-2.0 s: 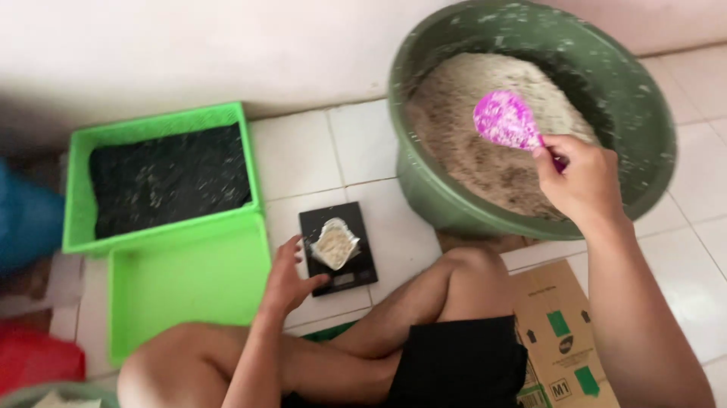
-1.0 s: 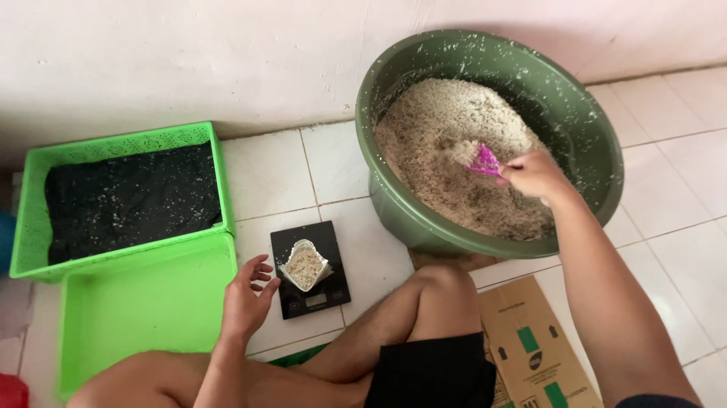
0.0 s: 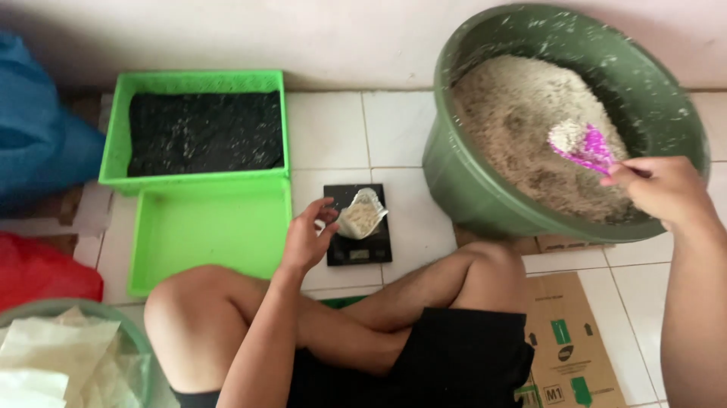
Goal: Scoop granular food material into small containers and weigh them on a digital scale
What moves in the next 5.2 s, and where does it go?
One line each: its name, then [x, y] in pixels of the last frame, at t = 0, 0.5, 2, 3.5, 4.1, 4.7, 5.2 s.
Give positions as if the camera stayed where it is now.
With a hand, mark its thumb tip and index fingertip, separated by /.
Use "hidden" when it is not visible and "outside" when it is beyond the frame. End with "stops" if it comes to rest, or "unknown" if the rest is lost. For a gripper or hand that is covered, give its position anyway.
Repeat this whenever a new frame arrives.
magenta plastic scoop: [592, 153] [570, 164] [388, 197] [583, 109] [530, 114] [538, 153] [560, 140]
left hand: [335, 229]/[331, 201] [332, 227]/[328, 200] [333, 215]/[325, 184] [324, 228]/[312, 207] [333, 231]/[316, 211] [331, 234]/[319, 210] [332, 229]/[333, 214]
right hand: [616, 173]/[614, 180] [592, 182]/[591, 188] [413, 204]/[401, 197] [602, 139]/[611, 129] [553, 129]/[548, 127] [554, 165]/[551, 167] [580, 159]/[577, 157]

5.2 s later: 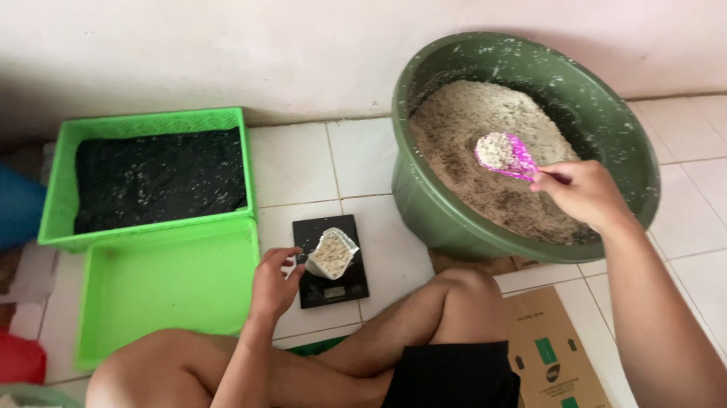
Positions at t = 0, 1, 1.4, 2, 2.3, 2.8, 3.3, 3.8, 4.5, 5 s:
magenta plastic scoop: [518, 162] [359, 233] [339, 240] [519, 179] [499, 192] stops
small clear plastic bag of grains: [331, 254] [327, 254] [328, 253] [326, 252] [325, 252] [330, 247] [325, 240] [330, 241] [330, 240] [333, 251]
left hand: [301, 270]/[301, 254] [308, 259]/[306, 258] [306, 259]/[304, 258] [299, 264]/[300, 255] [299, 262]/[302, 257] [307, 251]/[308, 248] [290, 238]/[292, 238] [305, 244]/[307, 242] [302, 238]/[304, 237] [301, 254]/[303, 245]
right hand: [539, 181]/[536, 178] [383, 241]/[375, 236] [367, 247]/[360, 243] [544, 205]/[549, 189] [426, 216]/[430, 197] [344, 229]/[332, 205] [357, 228]/[356, 228] [350, 231]/[346, 229] [352, 232]/[347, 232] [358, 251]/[349, 234]

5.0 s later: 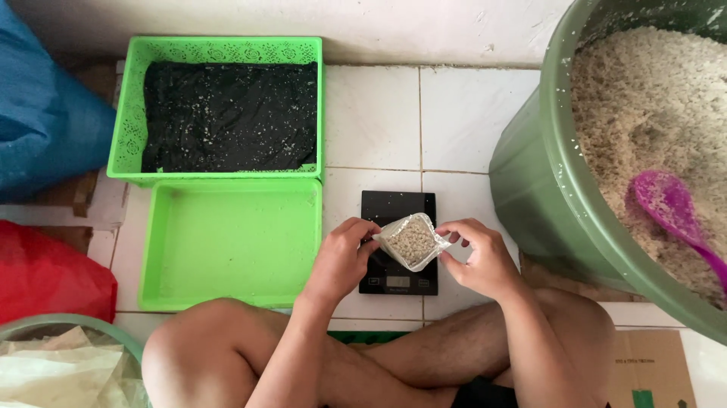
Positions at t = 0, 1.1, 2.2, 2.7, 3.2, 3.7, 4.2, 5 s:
magenta plastic scoop: [677, 218] [677, 218] outside [706, 166] outside outside outside [462, 220]
small clear plastic bag of grains: [410, 241] [419, 224] [419, 224] [419, 224] [419, 224] [419, 224] [419, 224] [410, 224]
left hand: [376, 245]/[379, 235] [372, 237]/[344, 230] unknown
right hand: [444, 253]/[439, 233] [597, 263]/[592, 258] outside outside outside outside outside [499, 248]/[497, 238]

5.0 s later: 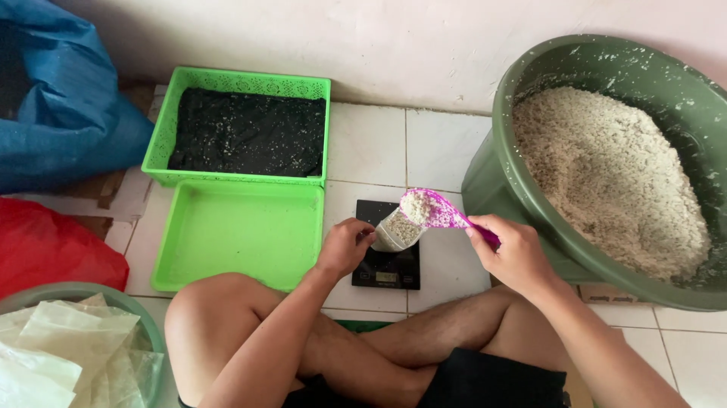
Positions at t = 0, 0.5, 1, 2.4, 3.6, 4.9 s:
magenta plastic scoop: [443, 213] [438, 214] [613, 135] [616, 179] [443, 201] [616, 151]
left hand: [375, 237]/[373, 232] [372, 238]/[371, 233] [351, 284]/[340, 271] [357, 289]/[338, 278] [372, 284]/[363, 226] [356, 282]/[344, 237]
right hand: [471, 230]/[469, 223] [474, 228]/[471, 221] [633, 176]/[631, 167] [644, 196]/[636, 203] [470, 220]/[470, 214] [617, 195]/[622, 182]

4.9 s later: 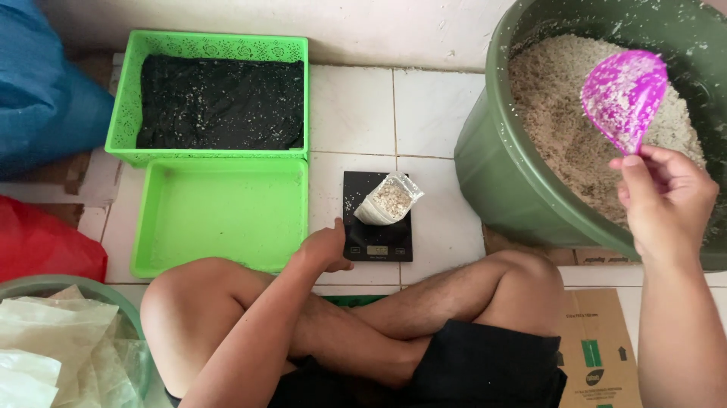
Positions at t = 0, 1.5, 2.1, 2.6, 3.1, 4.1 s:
magenta plastic scoop: [627, 113] [566, 169] stops
small clear plastic bag of grains: [389, 199] [384, 205] [383, 211] stops
left hand: [348, 266]/[333, 220] [353, 194]/[357, 186] [353, 198]/[354, 193] [358, 199]/[363, 197] [355, 199]/[360, 201] [380, 233]/[364, 160]
right hand: [626, 164]/[633, 148] [417, 193]/[414, 193] [420, 190]/[420, 195] [408, 192]/[406, 196] [408, 191]/[406, 194] [399, 223]/[404, 184]

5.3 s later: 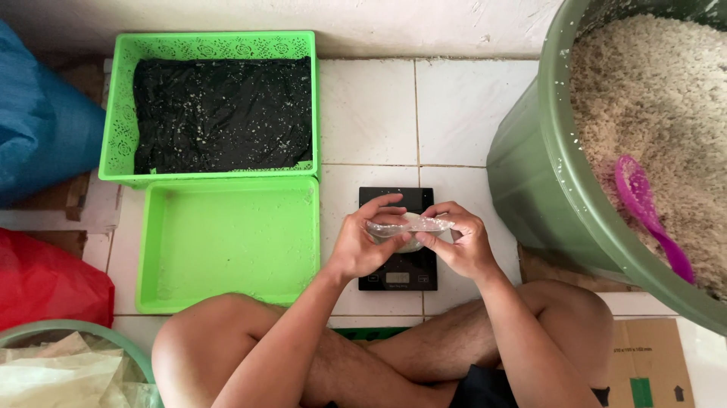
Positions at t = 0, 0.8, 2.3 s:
left hand: [409, 240]/[404, 199] [392, 237]/[391, 188] [377, 228]/[389, 194]

